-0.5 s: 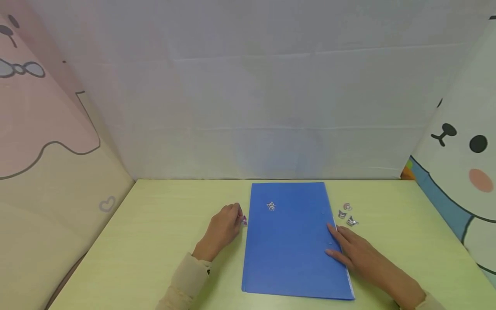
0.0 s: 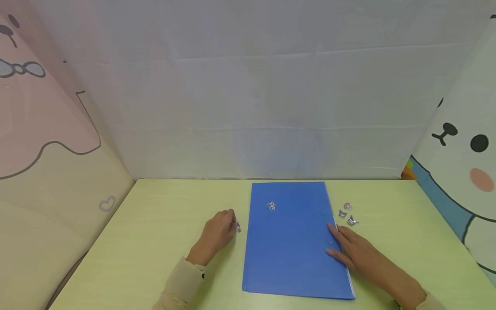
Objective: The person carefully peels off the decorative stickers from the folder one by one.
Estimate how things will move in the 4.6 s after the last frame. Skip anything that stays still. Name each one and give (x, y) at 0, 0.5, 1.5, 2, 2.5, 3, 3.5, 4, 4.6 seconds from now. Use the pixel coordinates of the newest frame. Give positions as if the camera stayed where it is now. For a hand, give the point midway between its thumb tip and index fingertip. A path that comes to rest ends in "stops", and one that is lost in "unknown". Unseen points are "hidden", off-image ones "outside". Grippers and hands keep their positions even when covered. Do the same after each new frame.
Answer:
purple and white character sticker: (271, 206) (271, 206) (271, 206) (271, 206) (272, 206) (273, 206) (272, 204) (264, 204) (249, 205)
left hand: (233, 224) (234, 223) (255, 209) (266, 206) (270, 207) (271, 205) (269, 203) (261, 202) (246, 205)

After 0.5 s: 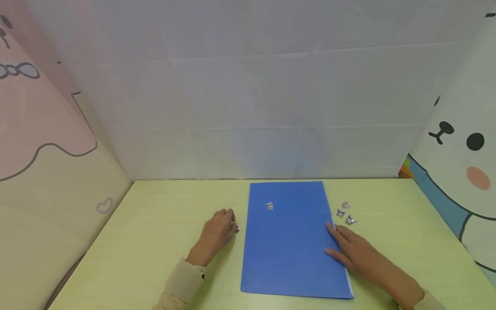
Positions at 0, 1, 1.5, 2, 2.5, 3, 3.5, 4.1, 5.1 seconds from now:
purple and white character sticker: (270, 206) (270, 206) (270, 206) (271, 206) (271, 206) (270, 204) (262, 204) (247, 205) (234, 214)
left hand: (232, 224) (254, 210) (265, 207) (268, 207) (269, 205) (267, 203) (259, 202) (245, 205) (230, 214)

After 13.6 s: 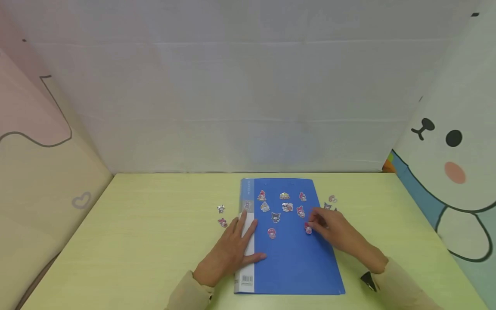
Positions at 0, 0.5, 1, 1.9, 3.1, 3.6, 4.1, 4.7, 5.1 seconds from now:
dark pink character sticker: (308, 228) (324, 229) (338, 232) stops
pink and white character sticker: (301, 211) (301, 211) (301, 211) (301, 211) (301, 211) (300, 211) (300, 212) (305, 212) (314, 213)
right hand: (309, 225) (324, 226) (337, 229) (331, 222) (306, 212) (300, 211) (299, 210) (305, 209) (313, 209)

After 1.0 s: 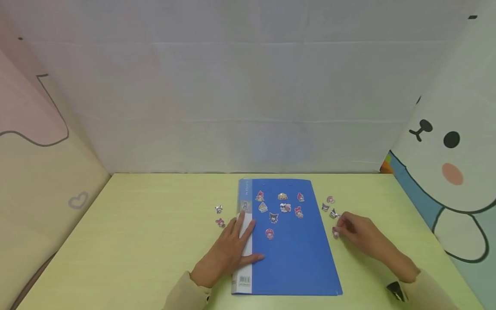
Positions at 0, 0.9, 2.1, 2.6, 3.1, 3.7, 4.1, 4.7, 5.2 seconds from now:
pink and white character sticker: (298, 212) (298, 212) (298, 212) (298, 212) (298, 213) (304, 213) (312, 214) (329, 218) (337, 224)
right hand: (335, 229) (329, 222) (305, 212) (298, 212) (297, 211) (303, 210) (311, 210) (328, 214) (336, 219)

